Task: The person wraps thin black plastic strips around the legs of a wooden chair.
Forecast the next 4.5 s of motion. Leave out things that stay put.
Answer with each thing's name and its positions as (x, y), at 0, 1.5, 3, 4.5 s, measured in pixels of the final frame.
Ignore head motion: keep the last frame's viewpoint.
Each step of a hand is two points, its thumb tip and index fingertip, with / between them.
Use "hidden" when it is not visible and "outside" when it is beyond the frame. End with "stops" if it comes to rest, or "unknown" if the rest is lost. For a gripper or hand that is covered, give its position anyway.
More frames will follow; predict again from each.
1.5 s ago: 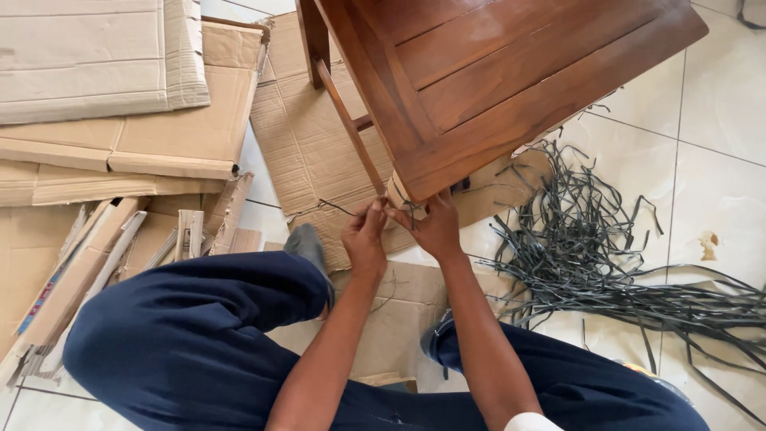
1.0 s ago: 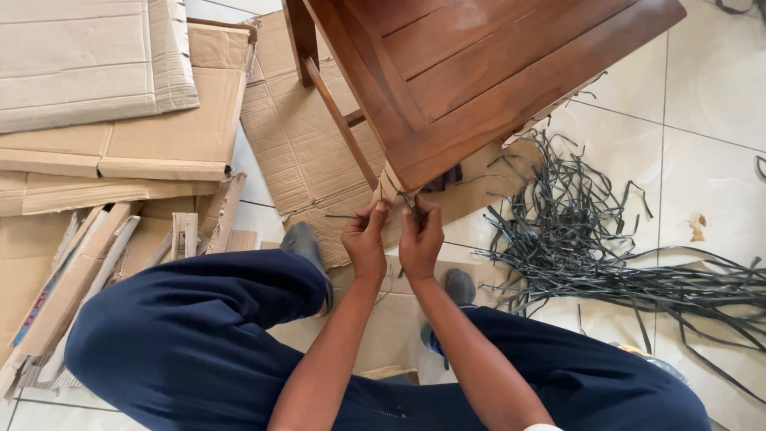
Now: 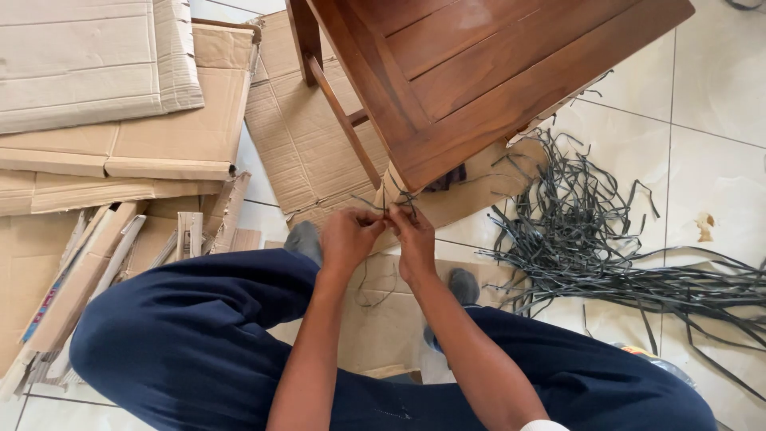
left hand: (383, 220)/(380, 217) (376, 213)/(382, 214) (382, 203)/(386, 204) (374, 198)/(368, 199)

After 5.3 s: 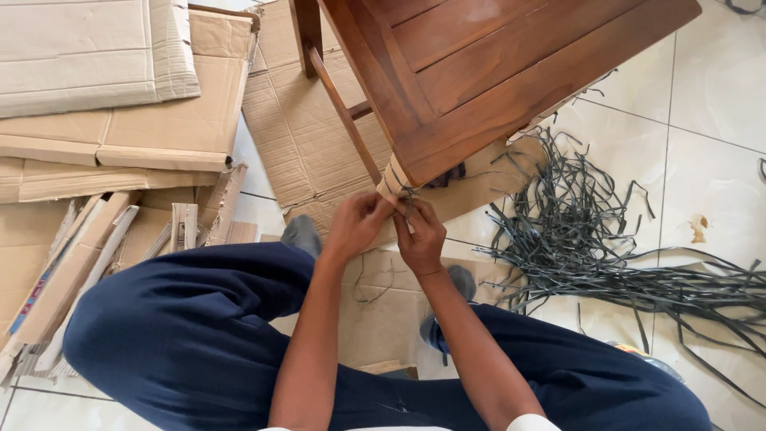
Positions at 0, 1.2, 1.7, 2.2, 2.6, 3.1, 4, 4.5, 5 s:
left hand: (395, 205)/(382, 219) (389, 198)/(391, 202) (388, 200)/(389, 205) (379, 198)/(381, 200) (382, 197)/(383, 198) (386, 188)/(389, 193) (370, 195)/(382, 197) (409, 231)/(411, 237) (432, 262)/(426, 252)
right hand: (397, 210)/(397, 202) (397, 211)/(391, 213) (395, 210)/(396, 208) (390, 213)/(387, 206) (389, 213)/(388, 206) (396, 217)/(396, 217) (398, 218)/(400, 214) (428, 223)/(431, 217) (499, 218)/(500, 215)

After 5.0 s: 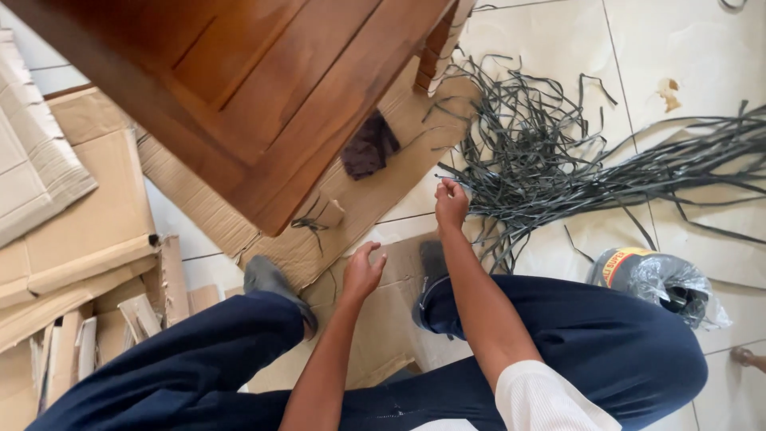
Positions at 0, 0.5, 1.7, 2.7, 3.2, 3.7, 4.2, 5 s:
thin black plastic strip: hidden (447, 145) (381, 199) (333, 235) (318, 192) (307, 192) (324, 195) (330, 228)
left hand: (384, 255)/(377, 246) (389, 271)/(377, 247) (382, 254)/(372, 239) (306, 228)/(320, 230) (266, 199)/(266, 191) (282, 200)/(283, 187) (291, 217)/(297, 217) (324, 227)/(328, 231)
right hand: (440, 184)/(441, 180) (450, 147)/(459, 138) (387, 201)/(377, 187) (342, 237)/(347, 239) (356, 176)/(354, 179) (318, 185)/(312, 167) (339, 192)/(340, 199) (328, 217)/(328, 221)

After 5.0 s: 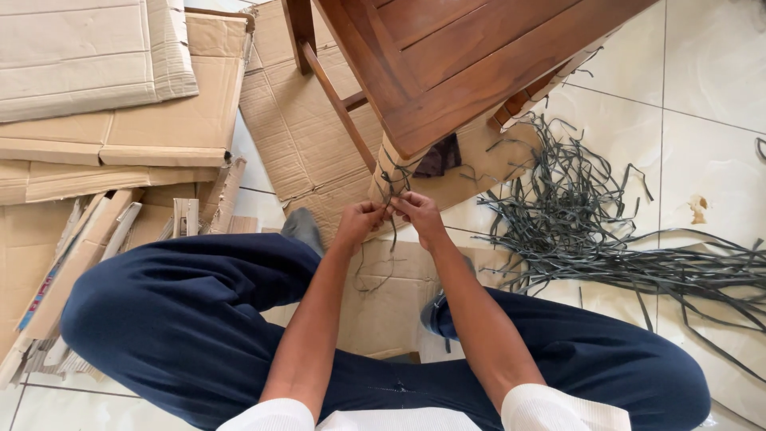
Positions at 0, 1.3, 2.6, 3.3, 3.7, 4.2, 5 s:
thin black plastic strip: (391, 210) (385, 206) (381, 195) stops
left hand: (385, 208)/(386, 212) (372, 201)/(374, 203) (376, 193)/(379, 195) (371, 194)/(371, 195) (377, 204)/(375, 197) (372, 200)/(371, 203) (363, 182)/(356, 186)

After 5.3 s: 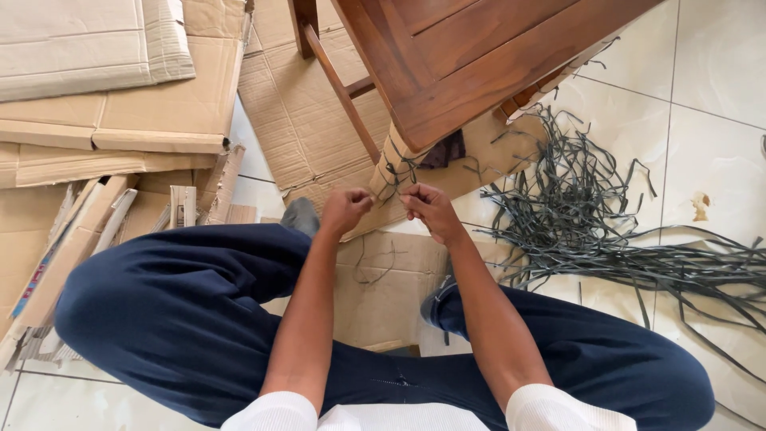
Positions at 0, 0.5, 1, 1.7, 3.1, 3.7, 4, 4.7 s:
left hand: (370, 195)/(369, 198) (380, 207)/(379, 212) (383, 184)/(384, 187) (383, 184)/(384, 187) (382, 183)/(379, 182) (379, 184)/(377, 182) (381, 178)/(379, 179) (382, 176)/(384, 179)
right hand: (404, 199)/(402, 200) (389, 200)/(384, 188) (390, 196)/(388, 189) (392, 191)/(396, 190) (386, 193)/(386, 188) (387, 193)/(385, 187) (390, 196)/(390, 192) (388, 198)/(386, 200)

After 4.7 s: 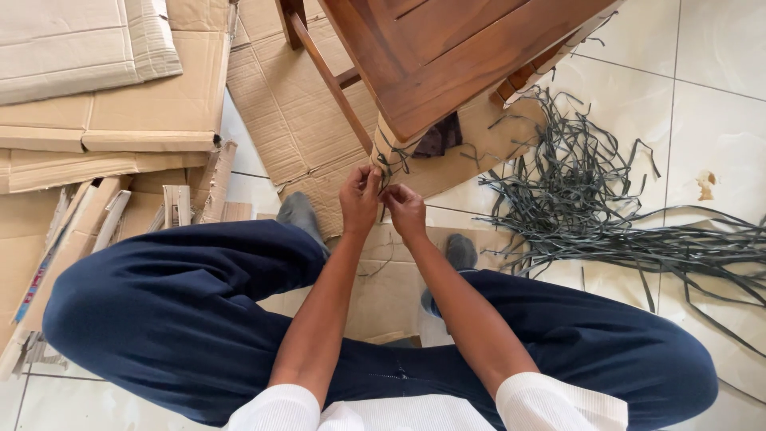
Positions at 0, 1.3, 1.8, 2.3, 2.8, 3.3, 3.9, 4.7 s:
thin black plastic strip: hidden hidden hidden hidden (534, 168) (524, 155) (438, 201) (427, 175)
left hand: (375, 170)/(378, 173) (393, 226)/(389, 220) (417, 232)/(416, 230) (433, 229)/(431, 208) (427, 237)/(425, 210) (427, 240)/(423, 209) (429, 204)/(429, 209) (377, 190)/(374, 190)
right hand: (384, 192)/(382, 194) (405, 224)/(410, 212) (418, 229)/(418, 218) (457, 209)/(462, 201) (533, 172)/(543, 166) (524, 168)/(529, 158) (442, 206)/(442, 200) (454, 190)/(452, 196)

